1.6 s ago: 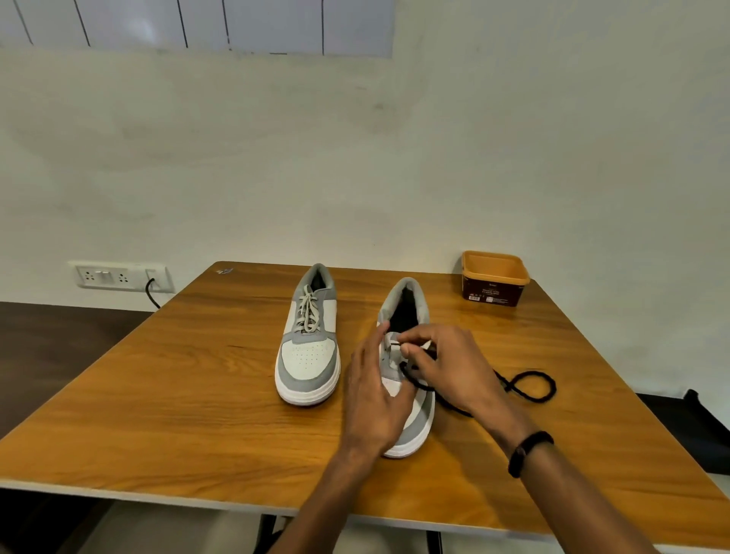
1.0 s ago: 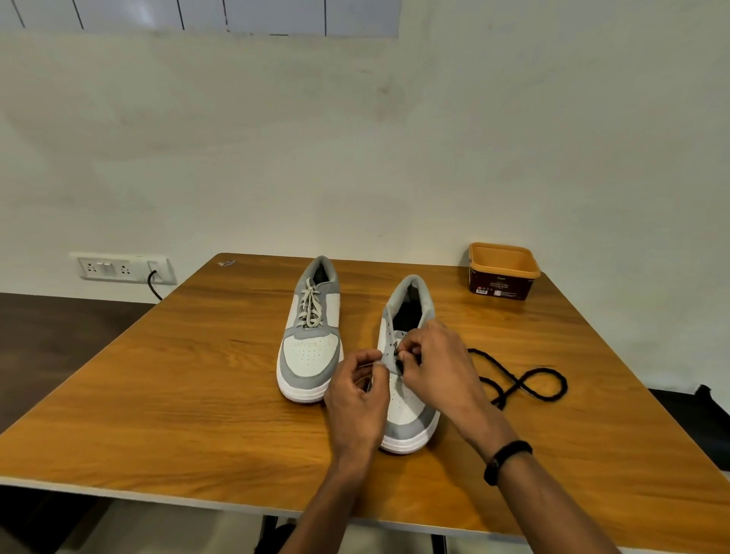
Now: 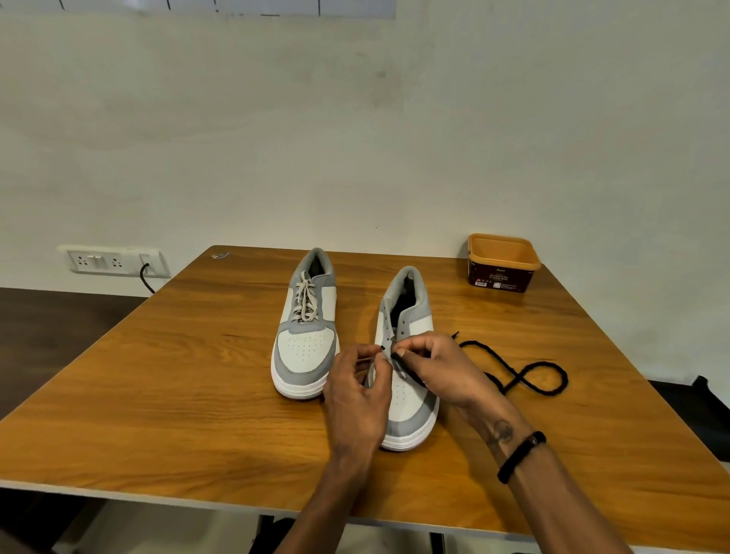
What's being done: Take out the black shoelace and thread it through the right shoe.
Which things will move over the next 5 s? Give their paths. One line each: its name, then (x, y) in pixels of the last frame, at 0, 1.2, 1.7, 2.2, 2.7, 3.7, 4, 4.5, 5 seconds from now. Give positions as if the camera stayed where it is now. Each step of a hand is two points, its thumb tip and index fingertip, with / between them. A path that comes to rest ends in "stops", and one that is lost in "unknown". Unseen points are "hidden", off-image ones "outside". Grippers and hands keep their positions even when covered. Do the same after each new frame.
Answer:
black shoelace: (516, 378) (489, 373) (428, 359) (368, 353) (370, 340) (430, 311) (457, 195) (503, 39) outside
left hand: (380, 354)/(381, 345) (323, 289)/(322, 287) (380, 339)/(375, 349) (278, 288)/(268, 271) (339, 317)/(336, 323) (357, 163)/(365, 169) outside outside outside
right hand: (394, 348)/(383, 355) (377, 384)/(394, 345) (385, 397)/(414, 339) (383, 399)/(414, 344) (384, 396)/(409, 349) (448, 189)/(440, 190) outside outside outside

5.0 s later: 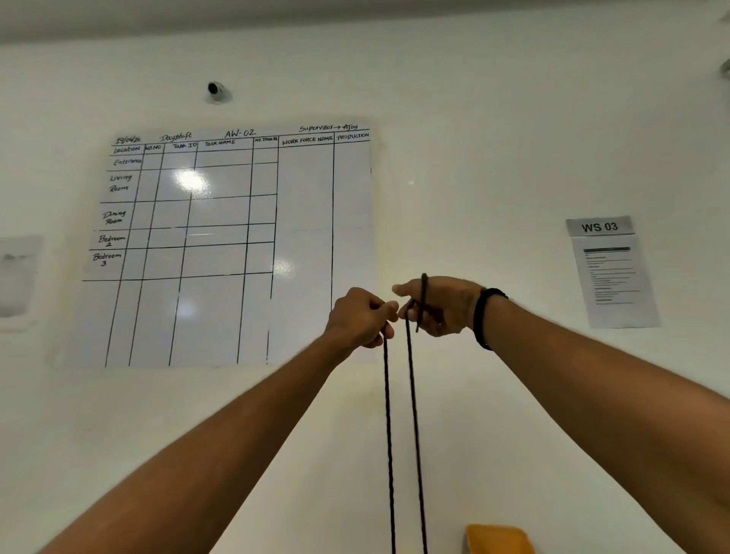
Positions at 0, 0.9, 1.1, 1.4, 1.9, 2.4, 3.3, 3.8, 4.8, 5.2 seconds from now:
black shoelace: (415, 411) outside outside outside outside outside outside (425, 503) outside outside
left hand: (393, 301)/(391, 319) outside outside outside outside (373, 476)/(382, 478) (360, 453)/(359, 440) (357, 376)/(351, 384) (382, 483)/(376, 447) outside
right hand: (397, 295)/(404, 312) outside outside outside outside outside (435, 489)/(420, 472) (415, 352)/(411, 354) (448, 487)/(451, 488) outside

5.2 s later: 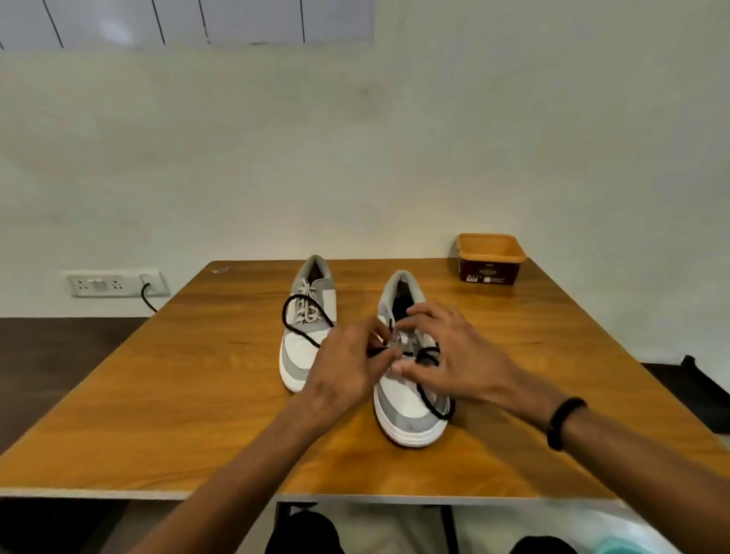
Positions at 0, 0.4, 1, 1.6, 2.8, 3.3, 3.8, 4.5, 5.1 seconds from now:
black shoelace: (382, 351) (389, 350) (423, 353) (440, 354) (443, 349) (451, 365) (411, 349) (386, 347) (386, 346)
left hand: (402, 348)/(391, 338) (385, 348)/(388, 345) (379, 339)/(383, 321) (390, 338)/(381, 328) (392, 239)/(414, 250) (429, 309)/(444, 318) (395, 343)/(389, 346) (401, 340)/(389, 329) (402, 338)/(391, 330)
right hand: (393, 365)/(395, 322) (391, 371)/(402, 332) (482, 320)/(470, 325) (559, 273)/(564, 269) (502, 337)/(489, 336) (432, 313)/(425, 298) (426, 308)/(424, 292) (407, 331)/(408, 334) (407, 336)/(403, 333)

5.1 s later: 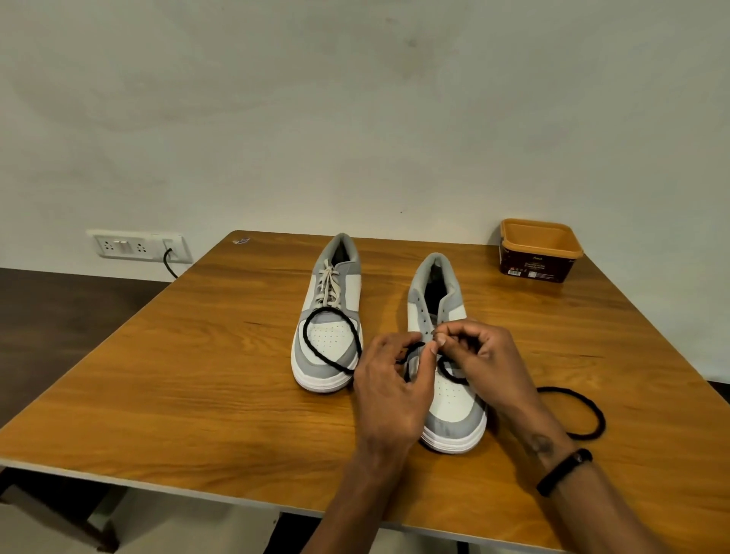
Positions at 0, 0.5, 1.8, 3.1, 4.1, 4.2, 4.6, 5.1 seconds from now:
black shoelace: (413, 348) (414, 347) (383, 343) (417, 337) (412, 338) (415, 341) (394, 355) (401, 346)
left hand: (432, 343)/(420, 330) (427, 340)/(418, 324) (315, 275)/(300, 259) (424, 342)/(423, 330) (413, 335)/(413, 320) (415, 334)/(416, 329) (343, 299)/(338, 307) (388, 351)/(383, 340)
right hand: (437, 338)/(433, 335) (435, 336)/(429, 329) (421, 360)/(441, 322) (426, 352)/(451, 330) (424, 355)/(454, 330) (424, 357)/(453, 331) (425, 353)/(454, 332) (434, 343)/(454, 331)

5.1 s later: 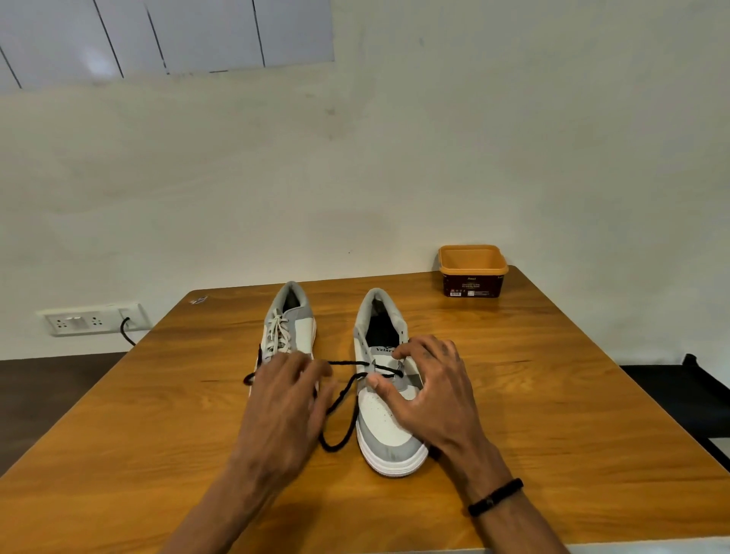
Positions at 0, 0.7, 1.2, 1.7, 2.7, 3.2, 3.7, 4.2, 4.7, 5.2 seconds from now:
black shoelace: (346, 380) (331, 371) (281, 383) (282, 386) (276, 382) (290, 388) stops
left hand: (334, 387)/(329, 377) (322, 315)/(322, 294) (379, 357)/(383, 341) (385, 349)/(381, 350) (373, 328)/(370, 324) (386, 354)/(393, 339) (388, 361)/(395, 351) (387, 363)/(391, 349) (391, 359)/(396, 351) (393, 361)/(396, 350)
right hand: (371, 373)/(393, 358) (393, 361)/(393, 356) (379, 377)/(396, 338) (376, 381)/(396, 358) (389, 357)/(405, 367) (406, 362)/(400, 369) (406, 363)/(403, 369) (406, 361)/(403, 369) (405, 361)/(402, 369) (406, 362)/(401, 363)

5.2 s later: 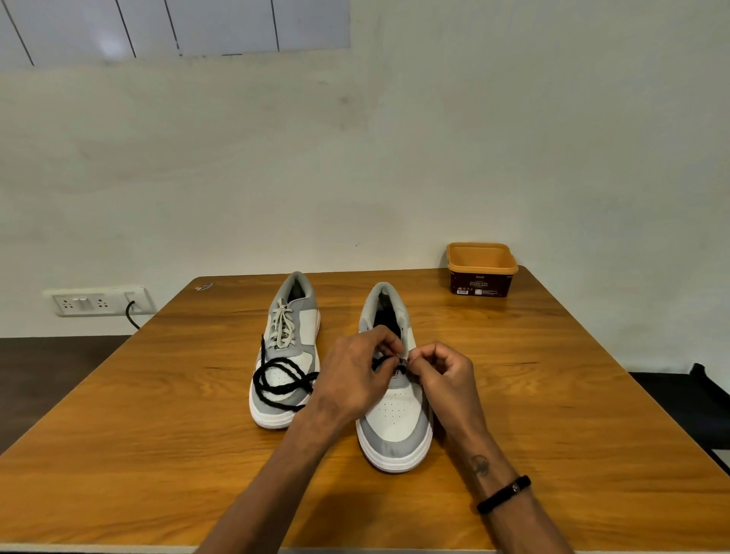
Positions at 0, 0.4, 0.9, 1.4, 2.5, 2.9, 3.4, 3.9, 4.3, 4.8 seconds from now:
black shoelace: (291, 377) (291, 378) (383, 359) (379, 361) (384, 361) (403, 359) (388, 362) (393, 359) stops
left hand: (398, 357)/(401, 346) (396, 357)/(399, 339) (379, 366)/(380, 332) (380, 370)/(376, 334) (381, 369)/(377, 340) (380, 368)/(375, 341) (380, 368)/(373, 337) (388, 374)/(374, 341) (387, 376)/(374, 345) (357, 364)/(354, 370)
right hand: (410, 359)/(406, 359) (407, 361)/(406, 358) (467, 339)/(463, 339) (412, 360)/(409, 357) (417, 356)/(418, 356) (514, 326)/(501, 325) (406, 363)/(407, 355) (441, 340)/(443, 346) (453, 333)/(451, 339) (468, 341)/(461, 325)

